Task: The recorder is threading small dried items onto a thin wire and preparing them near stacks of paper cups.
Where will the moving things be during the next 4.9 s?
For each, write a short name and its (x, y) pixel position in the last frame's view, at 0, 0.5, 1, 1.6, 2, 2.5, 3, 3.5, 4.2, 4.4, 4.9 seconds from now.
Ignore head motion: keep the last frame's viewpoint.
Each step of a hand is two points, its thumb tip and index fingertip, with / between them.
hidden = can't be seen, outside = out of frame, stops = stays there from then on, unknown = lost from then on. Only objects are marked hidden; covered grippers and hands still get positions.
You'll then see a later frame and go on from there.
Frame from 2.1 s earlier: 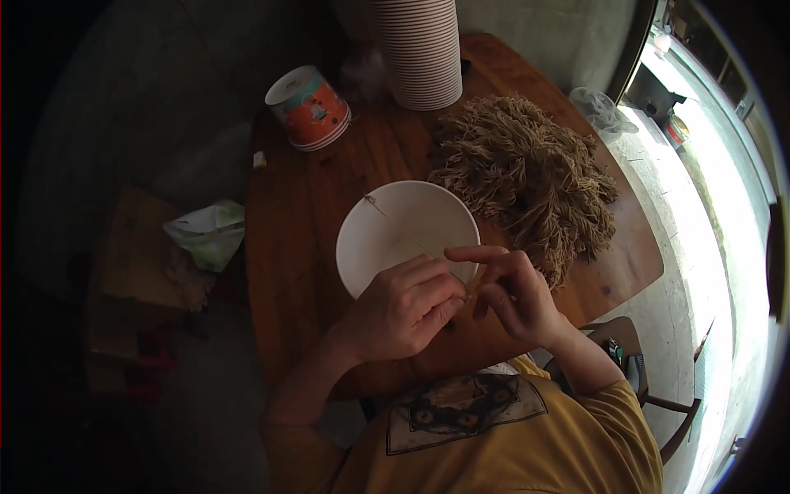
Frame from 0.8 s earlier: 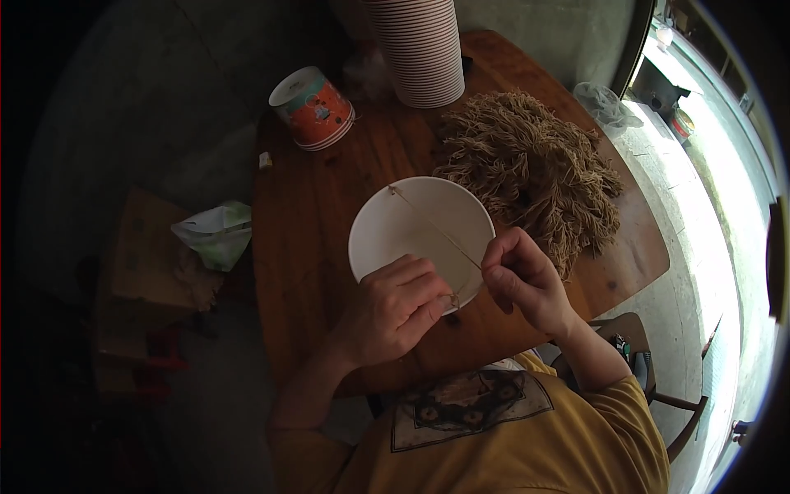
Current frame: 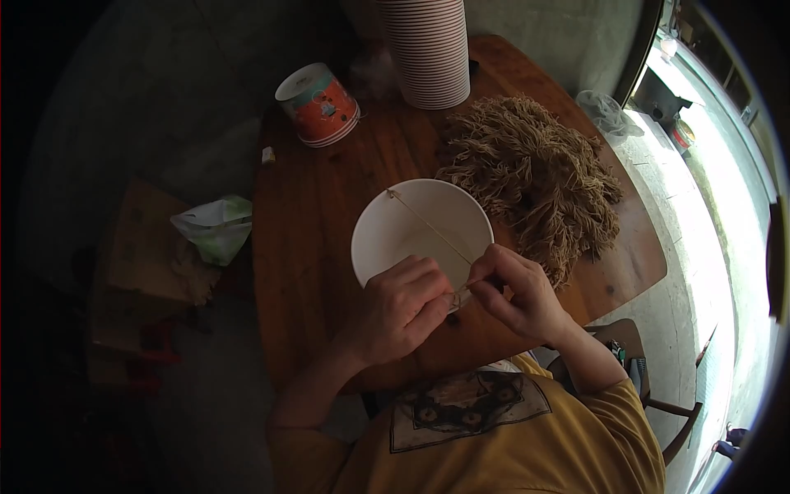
orange printed paper bucket: (422, 241) (412, 247) (398, 257) (399, 297) (405, 282) (403, 266) (407, 230) (398, 212) (306, 169) (281, 96) (317, 55)
strand of tan twine: (447, 242) (446, 245) (441, 241) (443, 241) (446, 228) (449, 225) (434, 227) (422, 173) hidden hidden hidden
left hand: (445, 298)/(440, 298) (461, 308)/(453, 281) (455, 300)/(450, 277) (452, 299)/(449, 292) (443, 296)/(441, 290) (440, 303)/(438, 299) (454, 291)/(451, 285) (407, 283)/(398, 262) (255, 190)/(264, 181) (238, 132)/(247, 122) (275, 73)/(277, 67)
right hand: (478, 288)/(478, 281) (484, 272)/(481, 275) (472, 286)/(477, 278) (463, 290)/(465, 282) (460, 257)/(463, 252) (462, 239)/(465, 234) (447, 261)/(452, 258) (501, 172)/(491, 176) (473, 254)/(462, 254) (466, 274)/(456, 275) (461, 290)/(452, 292)

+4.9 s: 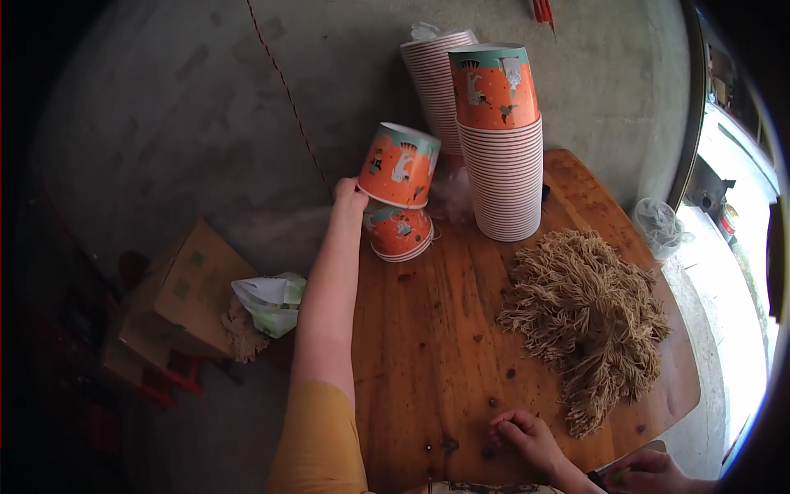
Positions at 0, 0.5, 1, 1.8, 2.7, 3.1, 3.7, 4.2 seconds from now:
orange printed paper bucket: (399, 167) (388, 186) (363, 177) (385, 200) (396, 211) stops
small green fruit: hidden hidden hidden (544, 448) (544, 448) (544, 448) (511, 342) (483, 272)
small green fruit: hidden hidden hidden (580, 445) (580, 445) (580, 445) (579, 447) (486, 264)
left hand: (356, 172)/(358, 166) (342, 192)/(345, 186) (324, 199)/(325, 196) (399, 232)/(353, 205) (449, 310)/(447, 285) (514, 450)/(545, 448) (556, 462)/(567, 454) (491, 271)/(487, 258)
right hand: (502, 424)/(493, 425) (498, 428)/(489, 428) (478, 449)/(479, 443) (479, 459)/(483, 455) (471, 462)/(475, 455) outside outside/(461, 490) (465, 476)/(473, 471)

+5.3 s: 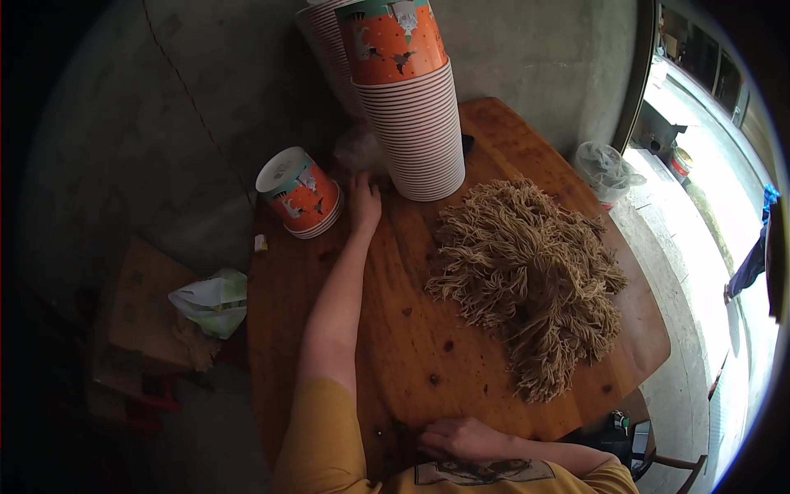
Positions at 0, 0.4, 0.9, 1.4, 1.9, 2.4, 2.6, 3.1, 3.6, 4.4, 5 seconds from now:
orange printed paper bucket: (391, 41) (391, 41) (391, 41) (402, 32) outside outside (286, 195) (347, 371) (337, 372) (340, 388) (340, 388)
strand of tan twine: hidden hidden hidden hidden hidden hidden hidden hidden hidden (606, 244) (704, 329)
pile of tan twine: (528, 277) (528, 277) (528, 277) (528, 277) (528, 277) (528, 277) (528, 277) (528, 277) (528, 277) (528, 277) (543, 284)
left hand: (376, 186)/(368, 172) (361, 195)/(357, 186) (367, 78)/(302, 50) (414, 25)/(348, 2) outside outside/(179, 23) (241, 235)/(283, 201) (341, 389)/(383, 386) (373, 404)/(375, 390) (487, 405)/(494, 383) (554, 292)/(537, 244)
right hand: (424, 449)/(431, 443) (425, 449)/(429, 441) (427, 444)/(428, 434) (429, 447)/(420, 432) (428, 445)/(420, 429) (426, 448)/(423, 436) (449, 411)/(451, 382) (401, 388)/(398, 364) (535, 259)/(545, 245) (635, 189)/(613, 188) unknown

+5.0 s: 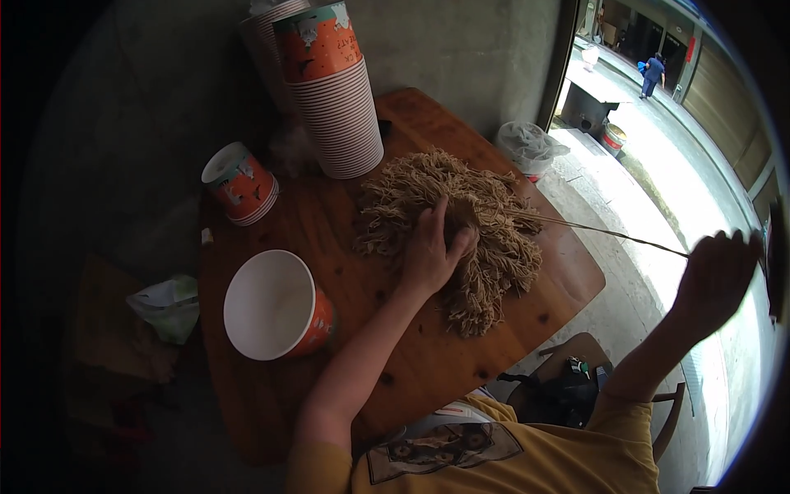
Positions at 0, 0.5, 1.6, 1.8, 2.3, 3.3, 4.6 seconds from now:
strand of tan twine: (617, 235) (547, 283) (428, 227) (380, 250) (239, 283) (370, 316) (379, 316)
pile of tan twine: (454, 232) (443, 226) (426, 243) (426, 243) (438, 224) (435, 217) (435, 217)
left hand: (465, 237)/(441, 197) (430, 243)/(416, 203) (339, 192)/(345, 193) (227, 204)/(245, 194) (65, 272)/(74, 246) (303, 281)/(345, 300) (297, 178)/(297, 173)
right hand: (747, 250)/(743, 232) (534, 166)/(522, 165) (442, 157)/(450, 161) (460, 156)/(465, 151) (416, 257)/(411, 247) (369, 293)/(372, 296) (394, 317)/(400, 312)

